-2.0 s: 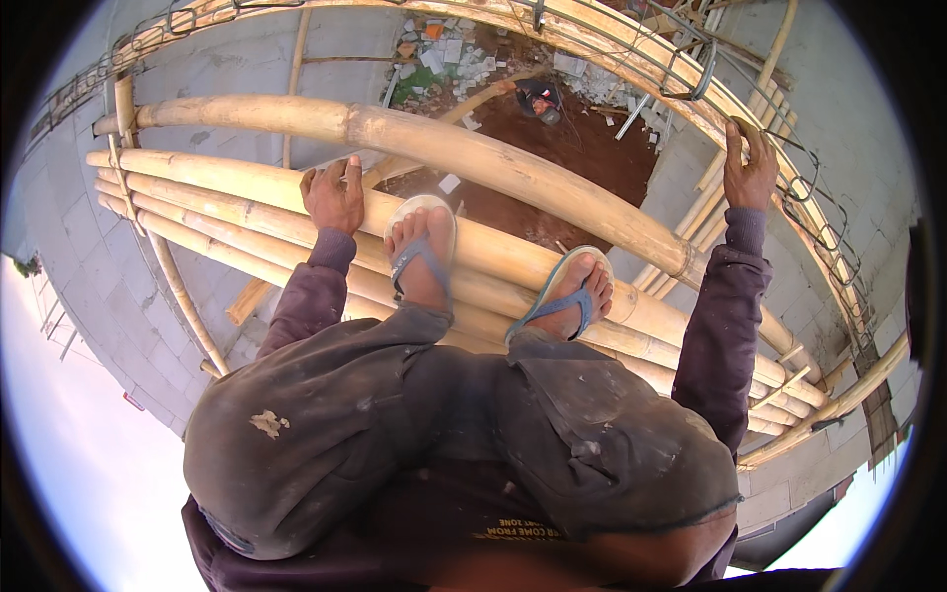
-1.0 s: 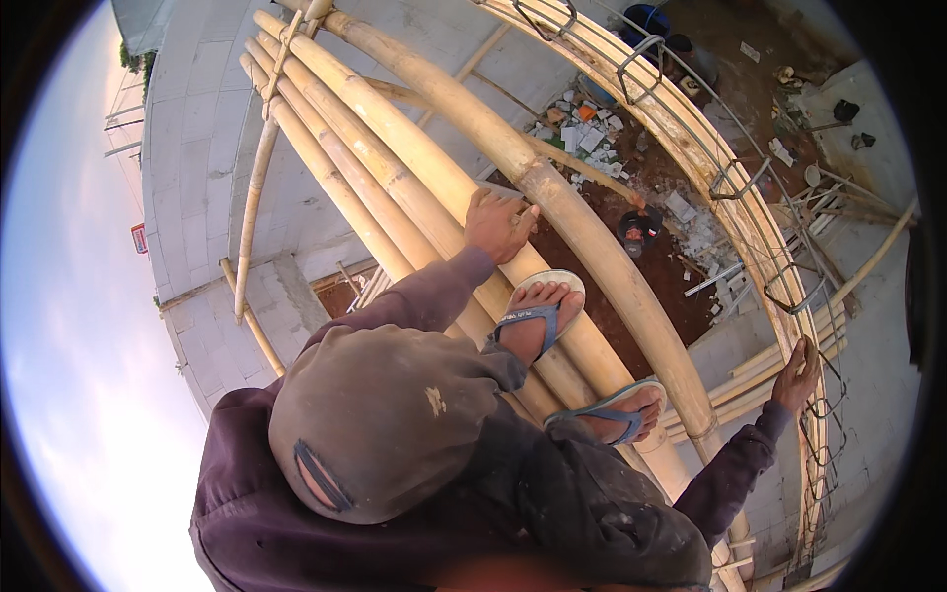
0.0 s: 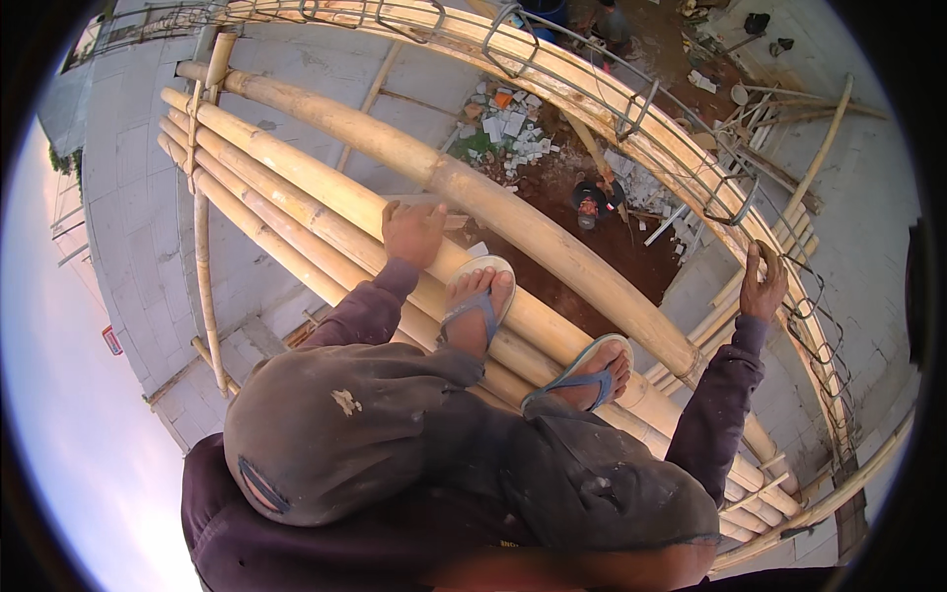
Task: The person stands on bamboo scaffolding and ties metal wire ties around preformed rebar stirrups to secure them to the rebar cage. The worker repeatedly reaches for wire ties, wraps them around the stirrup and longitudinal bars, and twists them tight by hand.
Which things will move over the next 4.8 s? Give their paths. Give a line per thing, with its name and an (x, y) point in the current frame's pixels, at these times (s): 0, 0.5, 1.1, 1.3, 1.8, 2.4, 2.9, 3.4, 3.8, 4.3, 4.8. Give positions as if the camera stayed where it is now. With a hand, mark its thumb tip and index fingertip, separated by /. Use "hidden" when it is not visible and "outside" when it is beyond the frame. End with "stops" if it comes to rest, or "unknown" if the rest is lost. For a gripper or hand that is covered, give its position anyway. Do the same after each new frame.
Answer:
long thick bamboo pole: (586, 139) (586, 139) (586, 139) (655, 37) (771, 171) (725, 158) (710, 144) hidden hidden hidden (716, 108)
left hand: (443, 208)/(434, 212) (435, 205)/(423, 207) (541, 23)/outside outside (850, 213)/(881, 140) (805, 213)/(822, 164) (758, 147)/(776, 137) (746, 146)/(766, 143) (738, 148)/(757, 145) (731, 145)/(753, 147) (719, 140)/(754, 139)
right hand: (753, 247)/(759, 243) (747, 243)/(754, 241) (746, 243)/(767, 238) (744, 275)/(771, 274) (728, 304)/(770, 315) (770, 175)/(799, 176) (771, 203)/(795, 194) (693, 335)/(700, 334) (667, 357)/(672, 360) (670, 368)/(674, 370) (702, 256)/(692, 248)

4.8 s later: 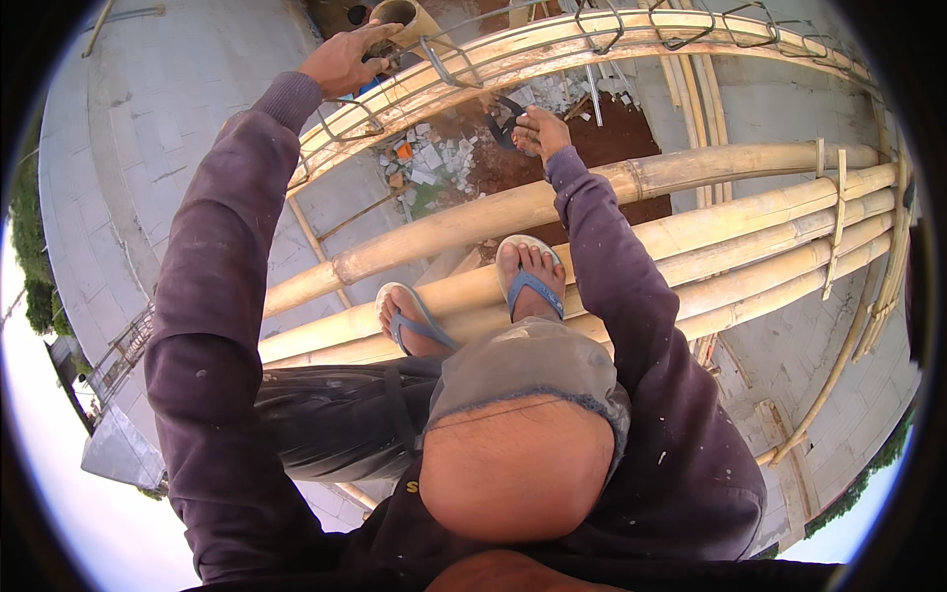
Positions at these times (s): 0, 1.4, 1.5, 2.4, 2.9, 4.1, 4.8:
left hand: (383, 62)/(400, 23) (395, 57)/(403, 29) (402, 53)/(407, 27) (418, 53)/(414, 25) (399, 56)/(402, 28) (399, 46)/(406, 26) (408, 39)/(405, 33)
right hand: (531, 106)/(526, 110) (518, 70)/(506, 74) (516, 72)/(508, 74) (523, 62)/(519, 67) stops

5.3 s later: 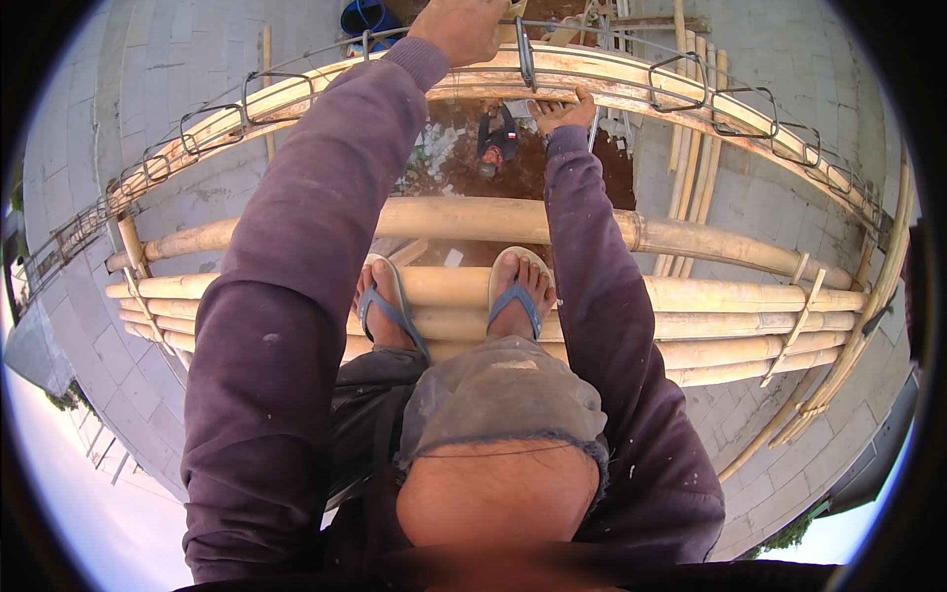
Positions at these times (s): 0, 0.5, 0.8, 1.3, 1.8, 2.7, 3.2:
long thick bamboo pole: (511, 15) (502, 19) (509, 7) (503, 2) (500, 2) stops
right hand: (580, 86)/(562, 89) (581, 87)/(563, 87) (580, 86)/(562, 87) (573, 86)/(553, 82) (571, 81)/(549, 79) (568, 91)/(559, 94) (557, 84)/(550, 86)

